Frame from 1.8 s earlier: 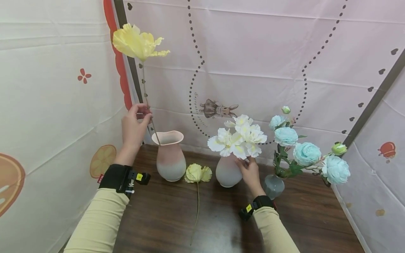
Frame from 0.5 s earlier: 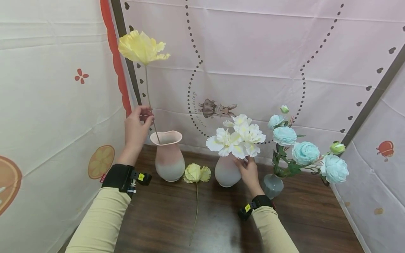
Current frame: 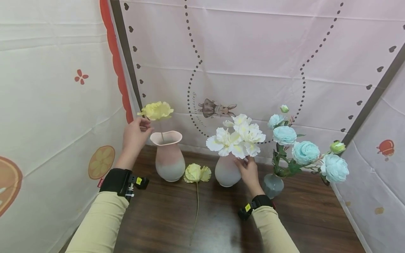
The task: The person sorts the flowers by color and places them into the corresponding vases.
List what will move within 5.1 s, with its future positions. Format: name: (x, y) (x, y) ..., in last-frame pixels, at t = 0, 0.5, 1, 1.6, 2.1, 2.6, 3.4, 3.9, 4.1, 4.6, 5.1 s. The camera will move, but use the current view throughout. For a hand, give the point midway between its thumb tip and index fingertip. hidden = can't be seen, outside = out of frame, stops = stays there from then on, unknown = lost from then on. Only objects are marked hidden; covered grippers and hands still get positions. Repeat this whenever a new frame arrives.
left hand: (144, 125) (146, 126) (153, 128) (179, 151) (188, 176) (188, 187) (190, 192) (191, 194) (191, 194) (191, 194) (190, 192)

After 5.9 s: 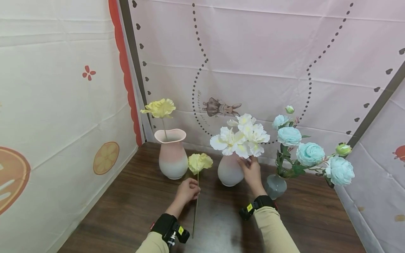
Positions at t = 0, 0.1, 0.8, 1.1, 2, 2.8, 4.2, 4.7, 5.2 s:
yellow artificial flower: (199, 166) (199, 165) (200, 150) (199, 143) (188, 110) (172, 80) (153, 80) (155, 83) (164, 103)
left hand: (191, 185) (191, 184) (191, 173) (190, 167) (180, 139) (168, 114) (152, 109) (153, 111) unknown

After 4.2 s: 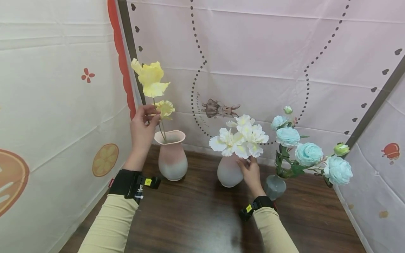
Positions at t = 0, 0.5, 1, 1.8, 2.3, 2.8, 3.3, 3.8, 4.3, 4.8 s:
yellow artificial flower: (152, 82) (153, 85) (163, 105) (177, 132) (179, 134) (181, 132) (175, 133) stops

